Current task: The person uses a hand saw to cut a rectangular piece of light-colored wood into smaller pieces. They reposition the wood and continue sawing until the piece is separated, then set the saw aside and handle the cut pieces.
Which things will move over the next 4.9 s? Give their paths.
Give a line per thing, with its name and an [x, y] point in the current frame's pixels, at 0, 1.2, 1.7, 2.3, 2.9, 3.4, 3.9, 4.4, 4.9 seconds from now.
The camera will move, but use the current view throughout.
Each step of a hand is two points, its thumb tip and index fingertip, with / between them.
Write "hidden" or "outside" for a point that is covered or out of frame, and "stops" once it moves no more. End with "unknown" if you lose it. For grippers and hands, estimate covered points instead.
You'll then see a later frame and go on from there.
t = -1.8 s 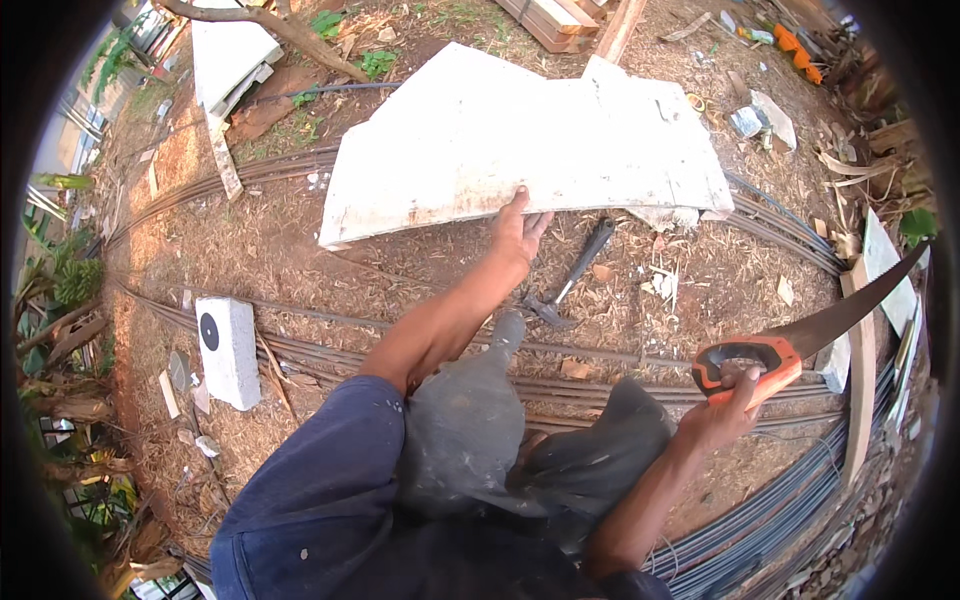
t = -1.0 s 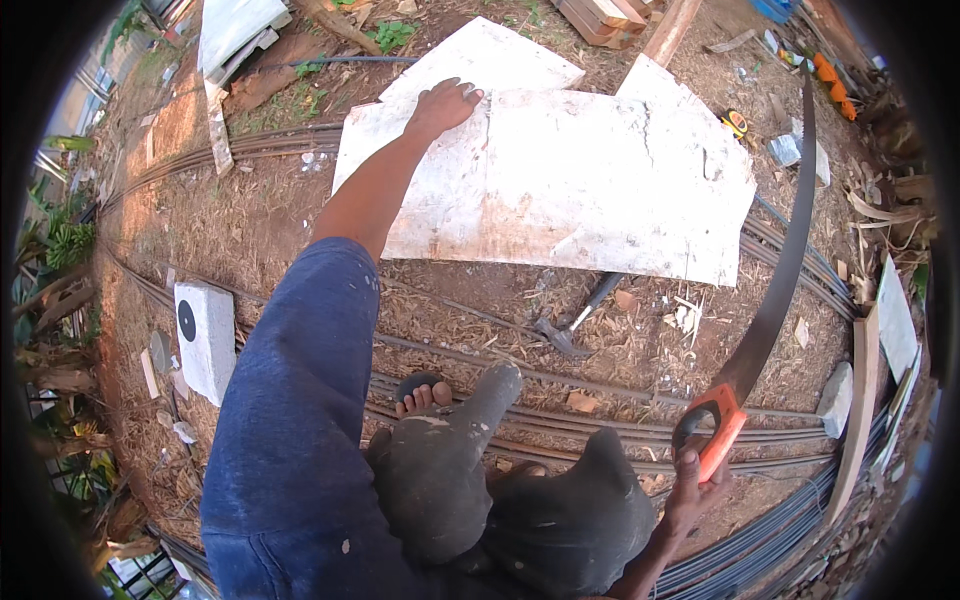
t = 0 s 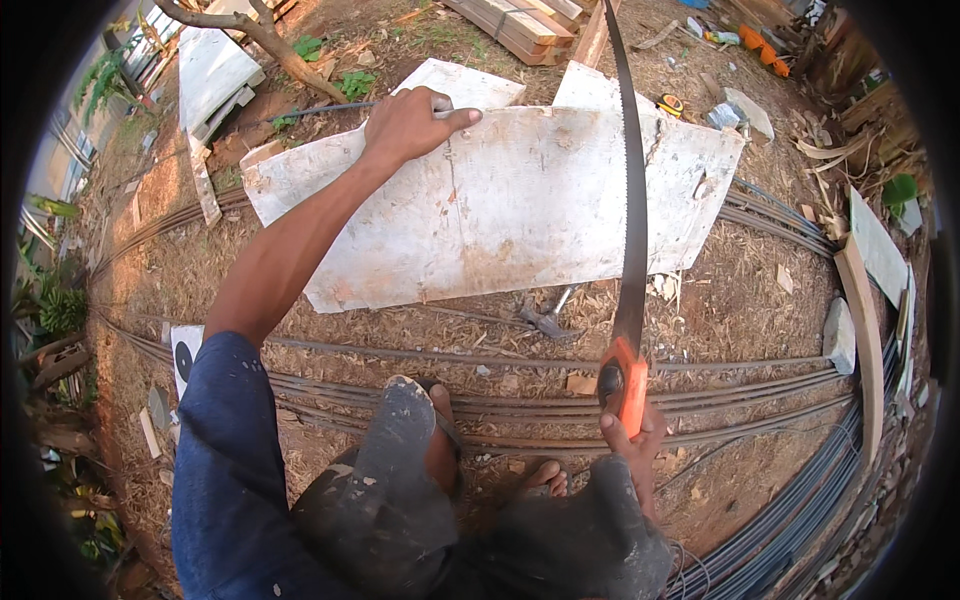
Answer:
hand saw with orange handle: [633, 270] [531, 287] [528, 274] [524, 279] [530, 281] [529, 254] [524, 246] [519, 217] [516, 198]
white rectangular plywood board: [495, 207] [507, 232] [520, 224] [513, 219] [504, 223] [503, 224] [507, 223] [502, 226] [499, 227]
left hand: [478, 121]/[438, 130] [492, 135]/[439, 144] [490, 131]/[439, 141] [485, 129]/[444, 135] [493, 128]/[458, 140] [494, 128]/[459, 147] [491, 132]/[455, 143] stops
right hand: [604, 414]/[613, 422] [544, 395]/[554, 376] [533, 386]/[542, 369] [540, 382]/[539, 371] [548, 383]/[552, 372] [547, 352]/[552, 338] [543, 362]/[557, 331] [536, 325]/[548, 296] [536, 289]/[547, 260]

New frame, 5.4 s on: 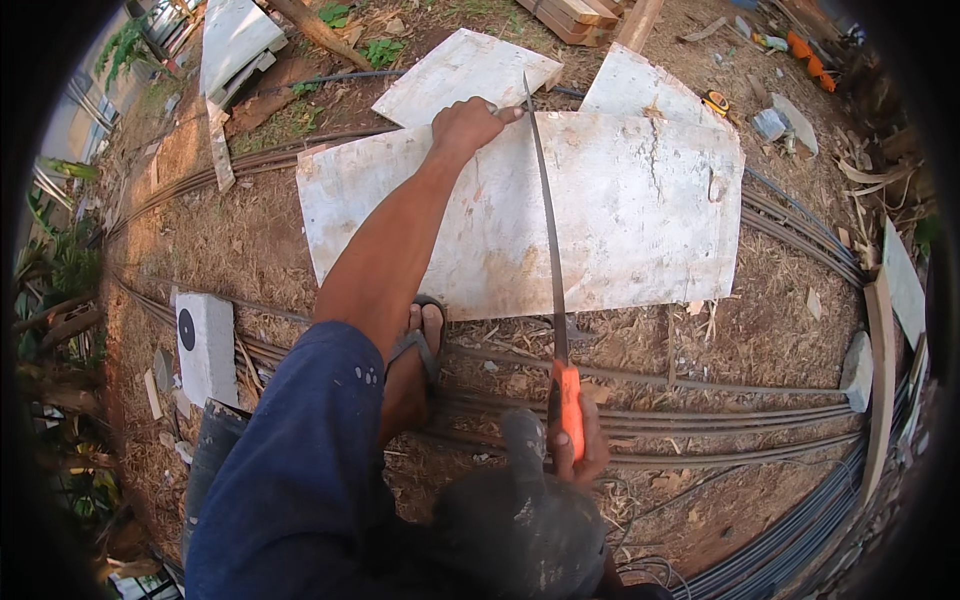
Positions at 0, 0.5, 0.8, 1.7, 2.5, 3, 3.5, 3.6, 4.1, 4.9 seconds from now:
hand saw with orange handle: [557, 285] [557, 299] [546, 173] [550, 255] [544, 162] [548, 214] [540, 229] [556, 286] [553, 288] [545, 205]
right hand: [564, 407]/[586, 364] [565, 409]/[586, 368] [551, 279]/[568, 243] [565, 388]/[575, 352] [560, 260]/[565, 226] [563, 328]/[574, 293] [551, 360]/[561, 324] [568, 412]/[579, 372] [569, 403]/[577, 365] [568, 319]/[573, 284]

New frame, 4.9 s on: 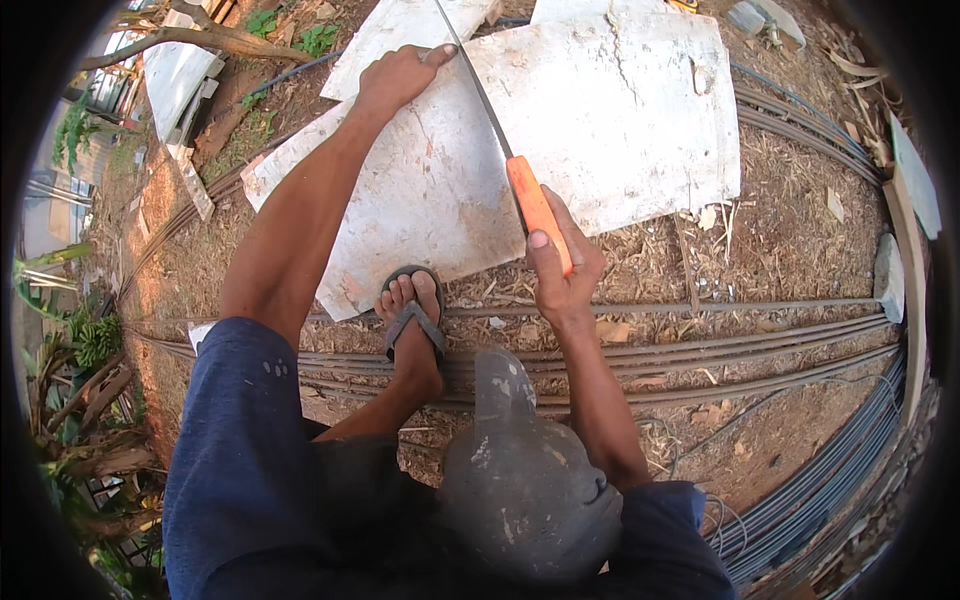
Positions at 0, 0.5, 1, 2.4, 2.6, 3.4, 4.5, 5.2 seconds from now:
hand saw with orange handle: [502, 142] [526, 193] [533, 226] [559, 306] [522, 212] [553, 273] [513, 197] [513, 188]
white rectangular plywood board: [492, 147] [492, 153] [491, 147] [506, 152] [502, 141] [500, 144] [484, 101] [480, 96]
left hand: [450, 46]/[415, 59] [450, 43]/[417, 51] [454, 49]/[419, 62] [483, 59]/[430, 63] [479, 57]/[429, 61] [481, 57]/[433, 69] [451, 23]/[399, 30] [448, 29]/[397, 25]
right hand: [555, 262]/[557, 222] [564, 315]/[569, 276] [570, 342]/[577, 295] [594, 433]/[597, 381] [566, 316]/[572, 271] [590, 395]/[597, 346] [536, 310]/[555, 261] [538, 283]/[551, 234]

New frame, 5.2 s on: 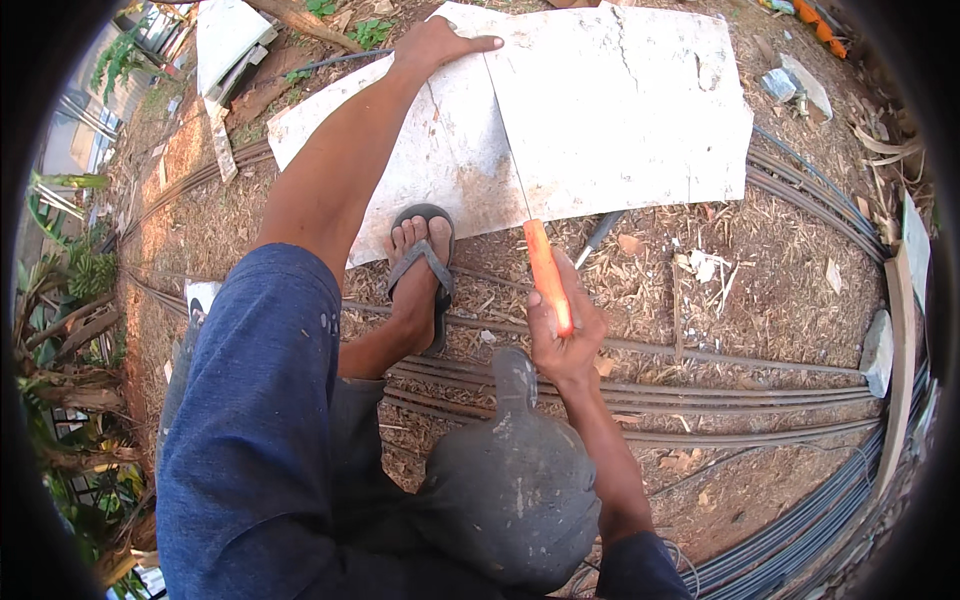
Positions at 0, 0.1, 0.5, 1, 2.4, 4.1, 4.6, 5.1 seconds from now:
hand saw with orange handle: [528, 210] [522, 210] [550, 305] [541, 268] [652, 187] [625, 104] [610, 97] [624, 117]
white rectangular plywood board: [513, 120] [513, 123] [518, 139] [522, 136] [586, 40] [565, 73] [559, 70] [557, 69]
left hand: [497, 50]/[450, 36] [501, 52]/[454, 44] [504, 50]/[452, 48] [502, 59]/[462, 54] outside [559, 2]/outside outside [548, 2]/outside
right hand: [535, 302]/[555, 259] [522, 294]/[548, 250] [557, 420]/[580, 376] [565, 401]/[570, 359] [671, 311]/[680, 277] [683, 190]/[671, 184] [648, 171]/[645, 154] [671, 182]/[663, 170]

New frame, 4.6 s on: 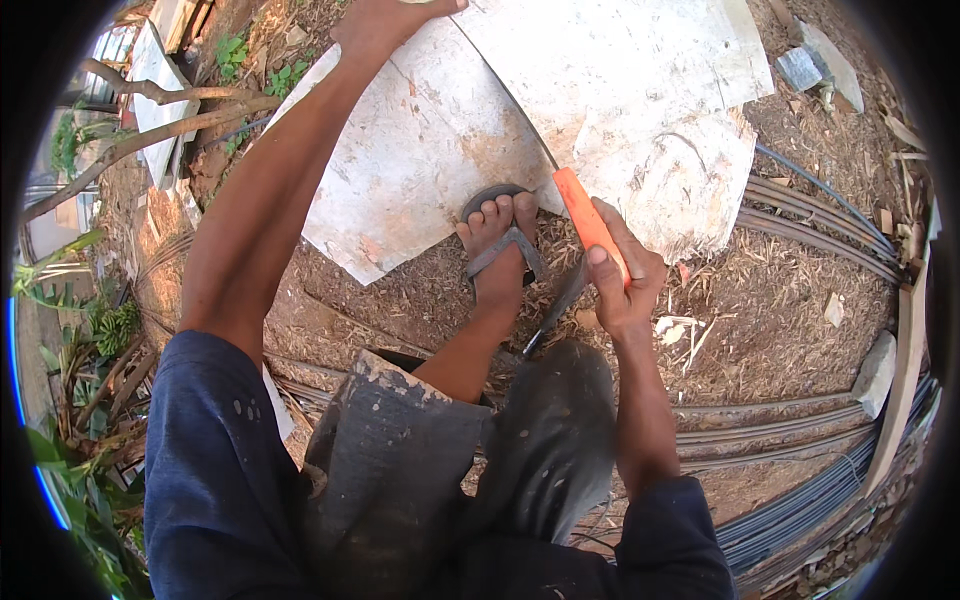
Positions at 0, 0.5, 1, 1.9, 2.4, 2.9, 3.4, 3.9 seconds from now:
hand saw with orange handle: [555, 168] [571, 202] [584, 213] [633, 331] [601, 266] [665, 218] [628, 250] [652, 371]
white rectangular plywood board: [502, 93] [511, 64] [488, 86] [522, 104] [525, 102] [378, 152] [376, 147] [336, 140]
left hand: [456, 4]/[390, 6] [461, 20]/[392, 13] [463, 20]/[398, 11] [450, 15]/[394, 16] [446, 19]/[383, 2] [350, 17]/[311, 24] [409, 12]/[385, 17] [503, 21]/[479, 38]
right hand: [594, 281]/[599, 244] [618, 302]/[617, 267] [635, 322]/[630, 285] [662, 397]/[657, 361] [661, 385]/[652, 354] [738, 403]/[714, 344] [697, 420]/[698, 366] [655, 433]/[665, 390]

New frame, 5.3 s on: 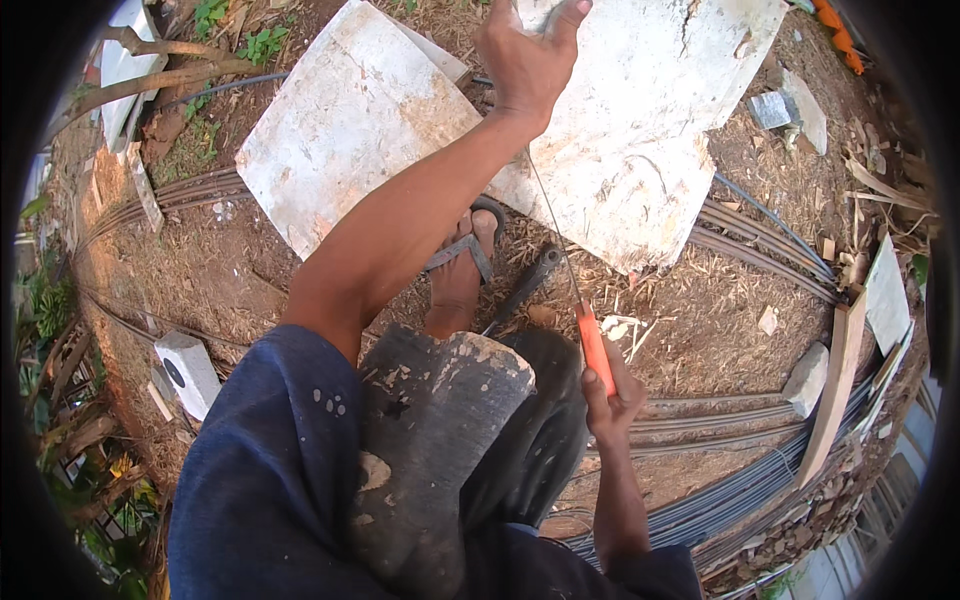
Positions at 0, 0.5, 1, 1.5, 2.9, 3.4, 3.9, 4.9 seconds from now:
hand saw with orange handle: [576, 288] [580, 311] [673, 393] [672, 369] stops
white plywood piece with crack: [653, 60] [661, 86] [562, 43] [336, 119] [341, 118] [335, 124] [334, 132] [334, 132]
white square board with chipped hole: [622, 195] [622, 195] [622, 195] [622, 195] [622, 195] [622, 195] [600, 150] [623, 130]
left hand: [584, 0]/outside [609, 24]/[570, 5] outside/[443, 2] [190, 153]/[211, 149] [441, 142]/[446, 82] [432, 149]/[458, 89] [476, 187]/[461, 178] [432, 97]/[500, 105]
right hand: [586, 357]/[602, 321] [589, 386]/[601, 360] [672, 499]/[660, 494] [660, 458]/[647, 446] [650, 422]/[650, 426] [653, 419]/[669, 422] [644, 242]/[628, 231] [709, 248]/[694, 226]

